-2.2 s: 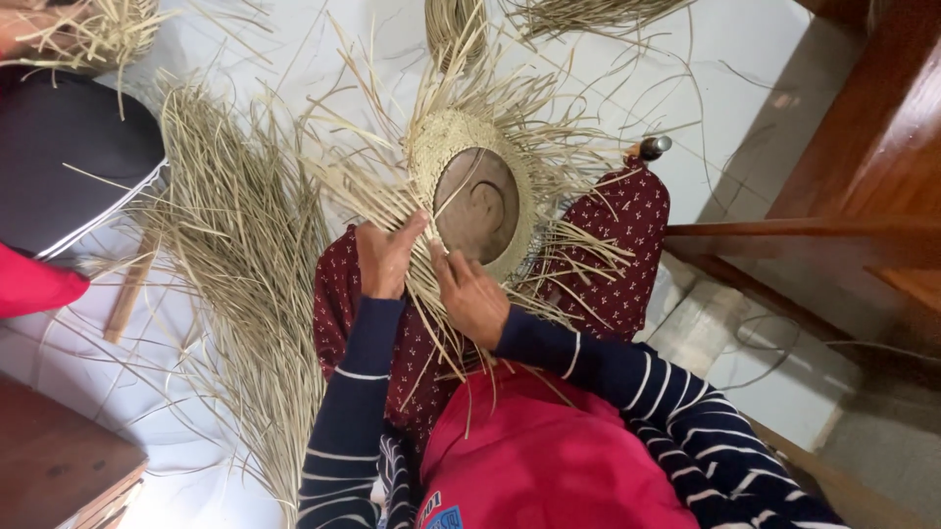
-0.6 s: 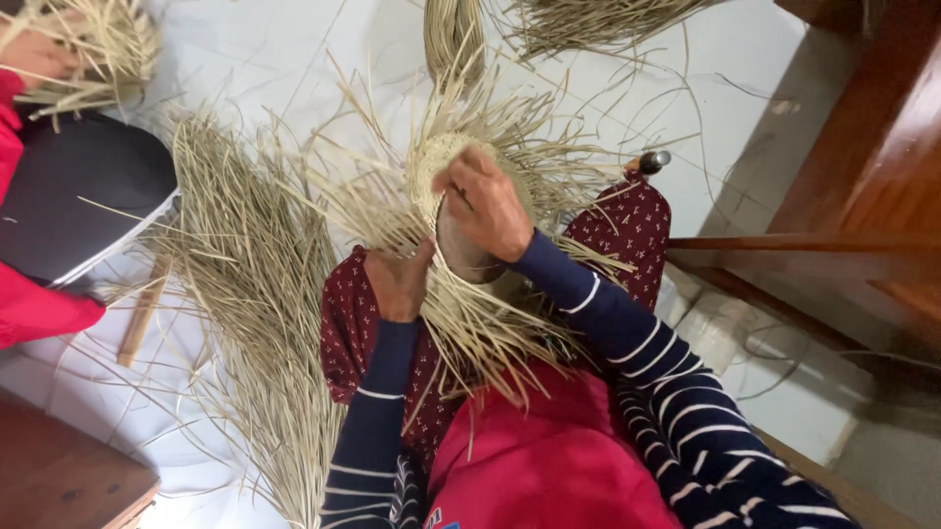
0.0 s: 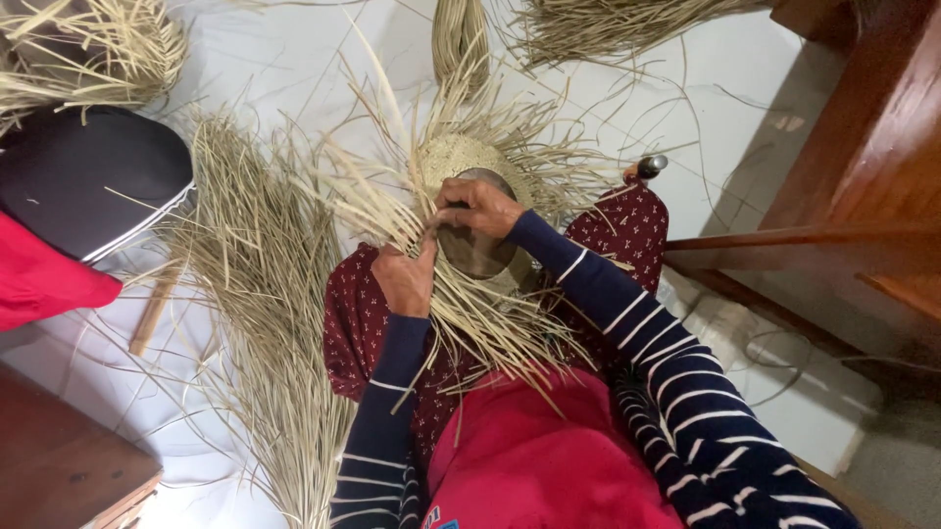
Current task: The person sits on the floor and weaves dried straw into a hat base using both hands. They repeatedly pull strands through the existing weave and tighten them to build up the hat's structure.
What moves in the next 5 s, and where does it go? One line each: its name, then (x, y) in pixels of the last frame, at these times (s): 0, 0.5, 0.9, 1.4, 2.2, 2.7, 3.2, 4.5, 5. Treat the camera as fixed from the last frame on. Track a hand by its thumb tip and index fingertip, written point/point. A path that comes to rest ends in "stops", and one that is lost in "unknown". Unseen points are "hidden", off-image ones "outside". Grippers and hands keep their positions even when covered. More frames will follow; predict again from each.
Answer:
left hand: (437, 244)/(415, 263) (432, 236)/(410, 256) (422, 226)/(405, 249) (427, 231)/(391, 246) (395, 269)/(393, 263) (398, 256)/(394, 261) stops
right hand: (433, 222)/(436, 221) (429, 204)/(432, 206) (417, 252)/(416, 250) (369, 306)/(370, 310) (357, 346)/(368, 335) (396, 339)/(386, 342) (420, 265)/(407, 250) (384, 235)/(388, 212) (387, 229)/(393, 208)

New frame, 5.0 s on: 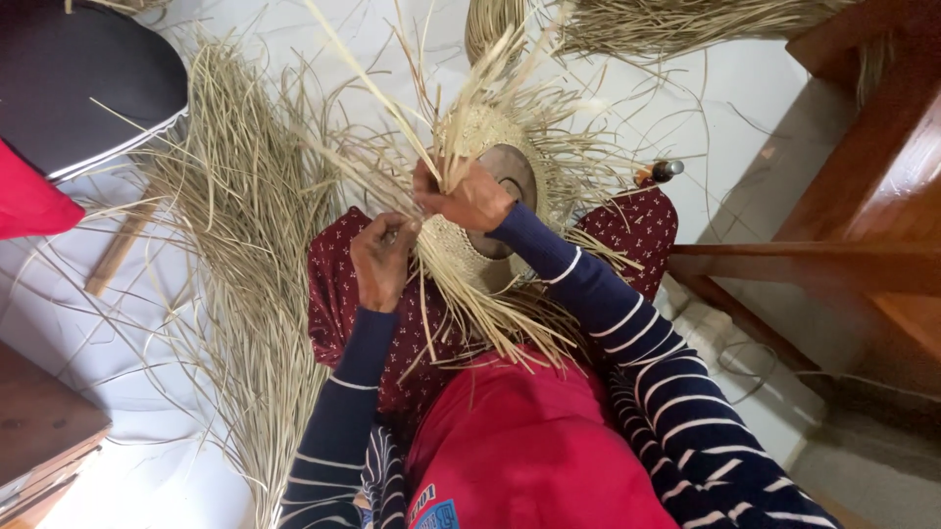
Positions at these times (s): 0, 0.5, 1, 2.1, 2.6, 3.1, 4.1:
left hand: (420, 224)/(416, 226) (418, 219)/(416, 224) (421, 225)/(420, 231) (427, 221)/(428, 227) (416, 222)/(419, 225) (425, 214)/(422, 221) (442, 209)/(442, 209)
right hand: (407, 198)/(414, 177) (415, 205)/(411, 198) (440, 248)/(426, 238) (397, 220)/(407, 200) (424, 236)/(437, 208) (422, 211)/(435, 194) (422, 209)/(442, 210)

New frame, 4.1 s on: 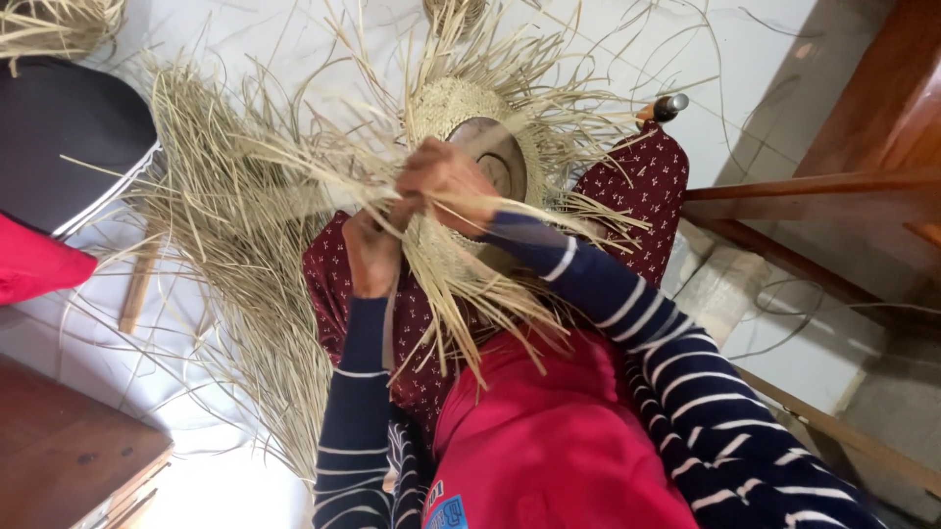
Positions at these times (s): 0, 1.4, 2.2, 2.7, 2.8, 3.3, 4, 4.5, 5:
left hand: (415, 200)/(414, 199) (412, 202)/(411, 198) (415, 191)/(410, 188) (425, 197)/(412, 189) (423, 194)/(413, 193) (420, 186)/(414, 194) (430, 180)/(423, 177) (425, 188)/(396, 194) (425, 189)/(419, 189)
right hand: (395, 203)/(417, 199) (395, 189)/(397, 161) (392, 187)/(404, 170) (417, 184)/(420, 179) (407, 176)/(413, 167) (417, 189)/(426, 179) (427, 179)/(435, 173) (425, 201)/(438, 199) (408, 161)/(418, 153)

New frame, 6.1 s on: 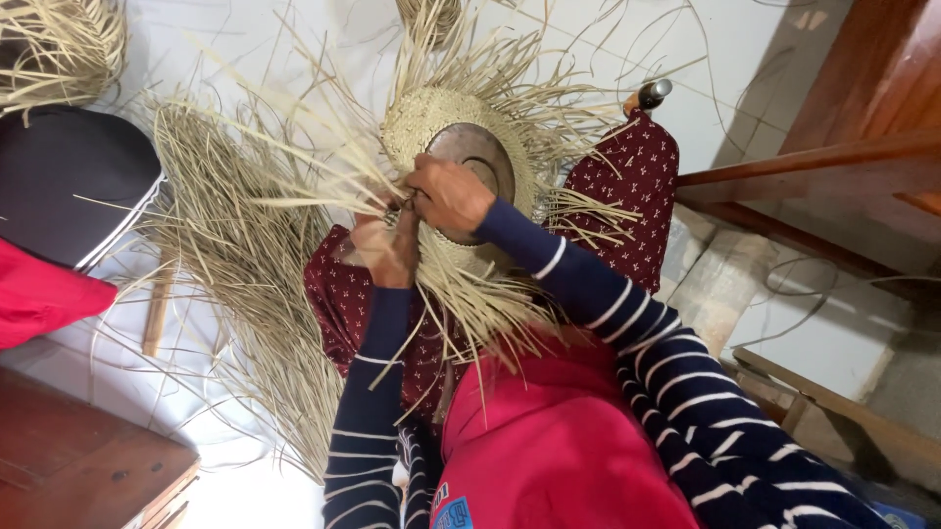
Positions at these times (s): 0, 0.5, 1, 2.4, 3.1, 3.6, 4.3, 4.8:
partly woven straw hat on a round mold: (459, 176) (460, 179) (454, 180) (438, 182) (444, 180) (451, 176) stops
left hand: (416, 198)/(406, 197) (383, 206)/(368, 212) (380, 228)/(366, 234) (379, 236)/(389, 240) (373, 227)/(378, 228) (386, 221)/(387, 222) (381, 223)/(381, 224) (385, 212)/(382, 209)
right hand: (416, 199)/(410, 196) (380, 222)/(377, 212) (348, 312)/(352, 312) (375, 232)/(386, 202) (373, 237)/(391, 210) (363, 216)/(389, 189) (386, 223)/(388, 206) (365, 210)/(388, 186)

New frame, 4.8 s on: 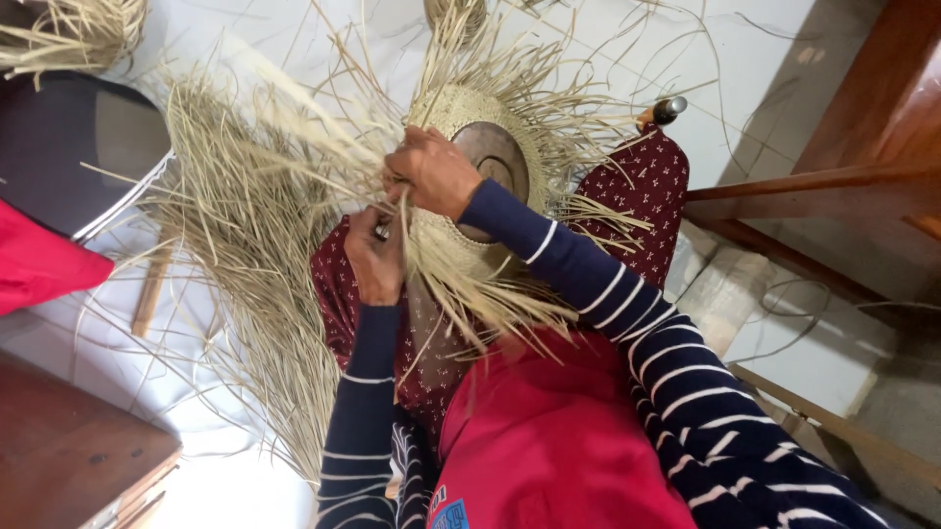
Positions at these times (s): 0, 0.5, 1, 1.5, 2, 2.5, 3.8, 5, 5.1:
left hand: (408, 206)/(405, 203) (407, 207)/(407, 215) (398, 209)/(403, 217) (413, 203)/(411, 202) (411, 204)/(414, 202) (408, 199)/(410, 216) (427, 198)/(423, 197) (417, 186)/(418, 186) (416, 188)/(416, 206)
right hand: (385, 203)/(410, 182) (394, 200)/(412, 190) (421, 212)/(418, 201) (393, 177)/(411, 168) (404, 204)/(423, 196) (412, 193)/(429, 194) (416, 190)/(419, 186) (435, 194)/(429, 187) (435, 190)/(429, 179)

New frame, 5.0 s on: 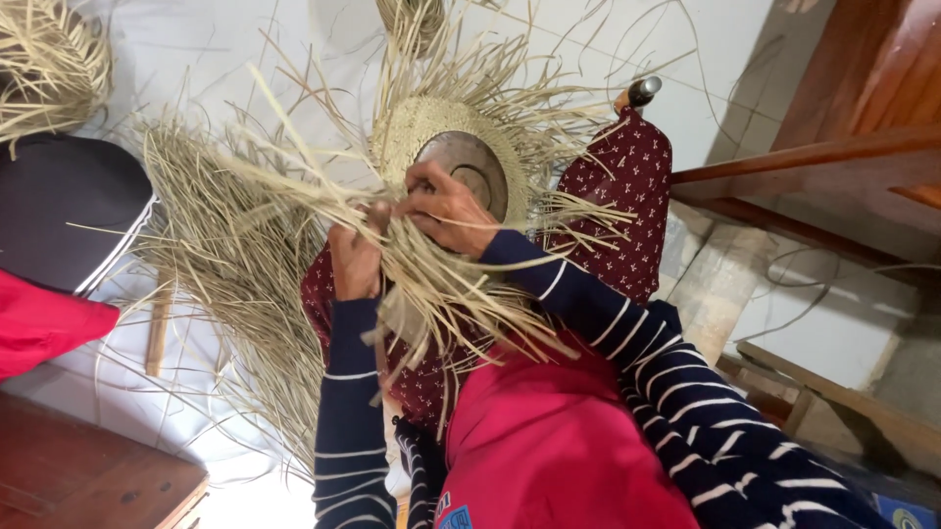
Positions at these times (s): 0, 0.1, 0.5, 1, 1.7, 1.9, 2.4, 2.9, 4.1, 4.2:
left hand: (384, 210)/(386, 208) (384, 211)/(388, 228) (396, 204)/(391, 204) (390, 219)/(386, 221) (399, 213)/(390, 212) (399, 205)/(391, 210) (397, 219)/(380, 223) (394, 207)/(391, 229) (344, 230)/(337, 225) (369, 247)/(353, 237)
right hand: (404, 215)/(397, 208) (404, 210)/(396, 199) (404, 218)/(403, 225) (388, 206)/(402, 196) (362, 186)/(377, 184) (384, 184)/(389, 175) (395, 199)/(397, 197) (404, 179)/(381, 167) (357, 339)/(359, 337) (353, 342)/(356, 341)

